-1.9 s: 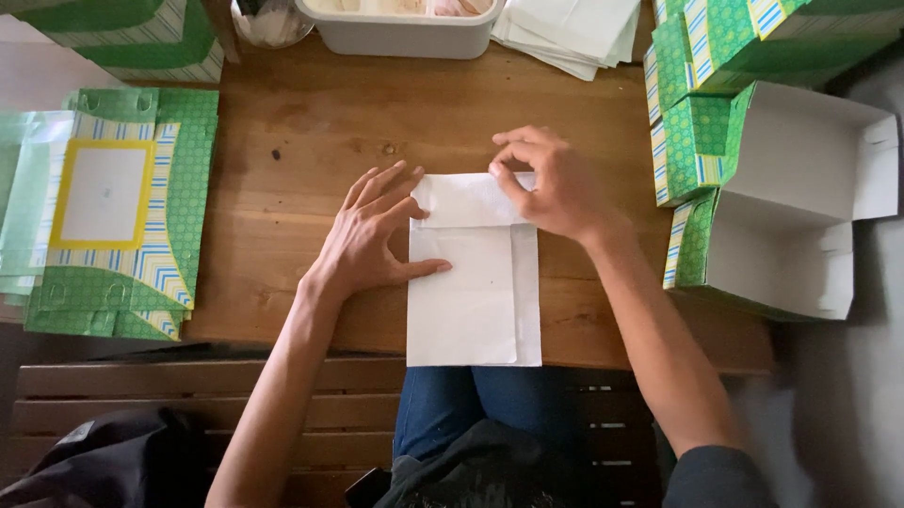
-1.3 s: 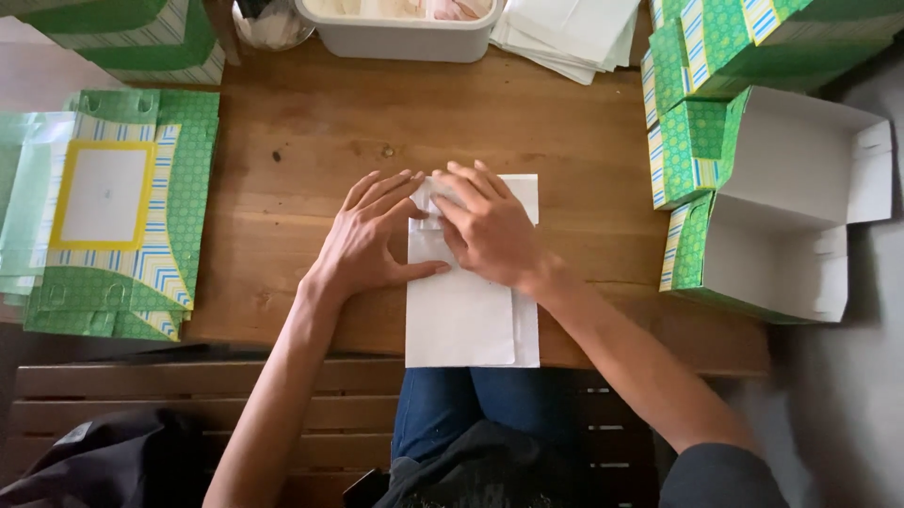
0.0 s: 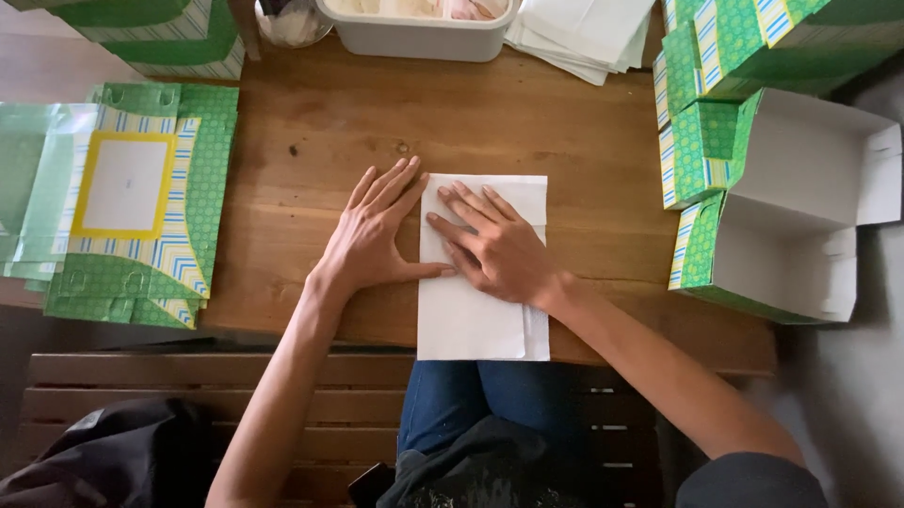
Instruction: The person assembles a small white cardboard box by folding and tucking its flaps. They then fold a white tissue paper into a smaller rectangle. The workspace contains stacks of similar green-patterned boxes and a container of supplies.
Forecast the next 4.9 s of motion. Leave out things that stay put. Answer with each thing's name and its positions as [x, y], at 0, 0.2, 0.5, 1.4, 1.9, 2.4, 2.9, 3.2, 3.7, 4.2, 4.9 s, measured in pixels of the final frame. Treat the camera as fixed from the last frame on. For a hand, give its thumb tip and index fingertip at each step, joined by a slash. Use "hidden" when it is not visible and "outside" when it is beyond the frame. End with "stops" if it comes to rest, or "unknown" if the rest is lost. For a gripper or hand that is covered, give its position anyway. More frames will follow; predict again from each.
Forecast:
white tissue paper: [484, 268] [485, 268] [485, 268] [484, 269] [484, 268] [484, 269] [484, 269] [485, 270] [472, 233] [493, 187] [484, 215]
left hand: [448, 277]/[428, 179] [448, 275]/[425, 175] [448, 277]/[422, 169] [445, 278]/[433, 180] [443, 278]/[432, 178] [445, 280]/[431, 177] [446, 261]/[425, 164] [434, 211]/[427, 169] [433, 163]/[422, 129] [453, 152]/[452, 124] [437, 150]/[449, 125]
right hand: [446, 246]/[426, 217] [446, 247]/[426, 219] [445, 247]/[424, 220] [445, 248]/[423, 223] [437, 219]/[434, 178] [478, 217]/[486, 171] [520, 208]/[531, 166] [521, 206]/[528, 165] [524, 164]/[524, 130] [507, 150]/[544, 181] [520, 185]/[519, 164]

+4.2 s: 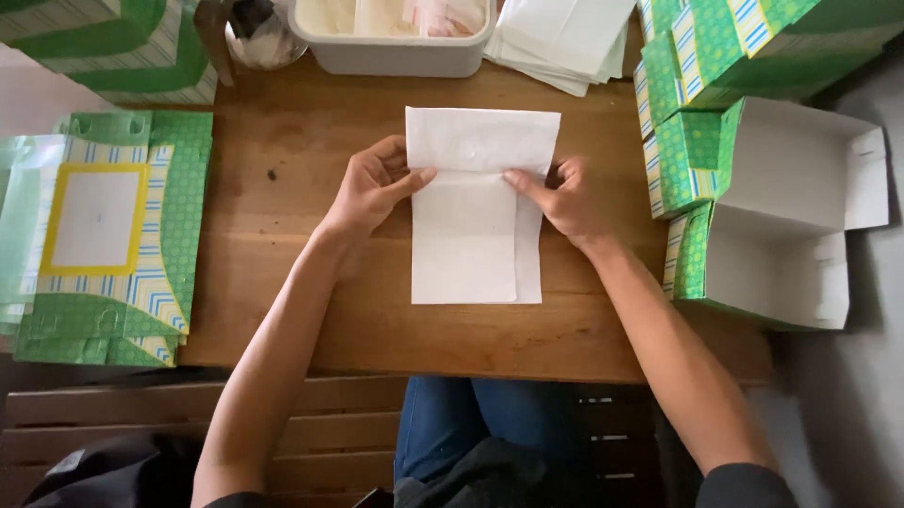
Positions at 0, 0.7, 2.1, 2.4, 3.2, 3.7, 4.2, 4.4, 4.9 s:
white tissue paper: [479, 206] [471, 235] [489, 219] stops
left hand: [436, 171]/[433, 143] [419, 171]/[431, 144] [453, 206]/[454, 163] [458, 220]/[457, 165] [460, 220]/[439, 149] [466, 223]/[442, 147] [522, 261]/[495, 172] [500, 233]/[462, 163] [460, 212]/[451, 167]
right hand: [491, 167]/[531, 197] [506, 202]/[504, 182] [529, 207]/[555, 150] [509, 198]/[505, 159] [455, 193]/[458, 150] [511, 181]/[533, 135] [509, 184]/[532, 133] [510, 182]/[533, 133] [532, 169]/[534, 136]

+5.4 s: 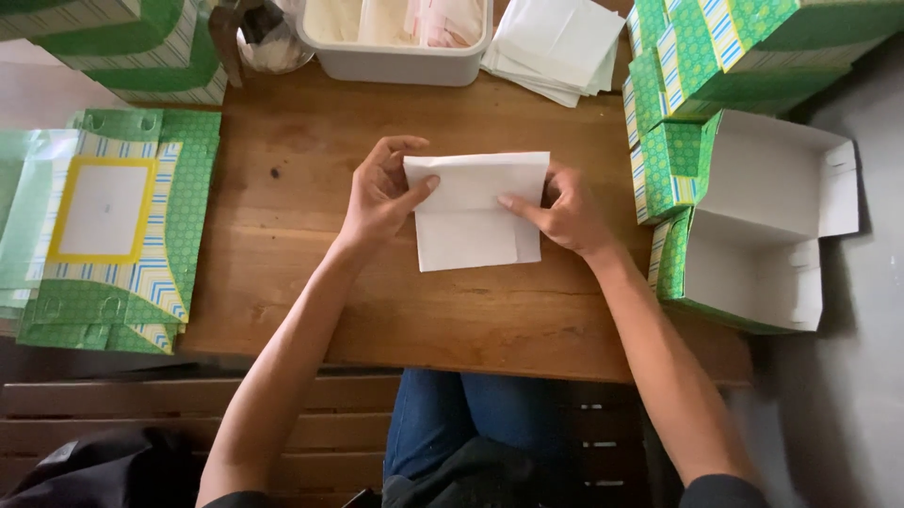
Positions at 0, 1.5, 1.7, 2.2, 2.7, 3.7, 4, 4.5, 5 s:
white tissue paper: [477, 210] [473, 193] [471, 189] [483, 175] [496, 253] [481, 267] [460, 228] [410, 189] [464, 268]
left hand: [435, 188]/[423, 146] [436, 189]/[432, 163] [437, 184]/[430, 162] [436, 174]/[433, 159] [466, 215]/[469, 213] [467, 202]/[467, 200] [427, 164]/[429, 162] [364, 131]/[369, 133] [458, 195]/[456, 193]
right hand: [499, 209]/[506, 176] [539, 169]/[514, 138] [532, 157]/[511, 154] [523, 171]/[527, 163] [488, 207]/[487, 204] [468, 225]/[467, 223] [473, 218]/[470, 217] [495, 210]/[496, 221] [466, 224]/[467, 244]

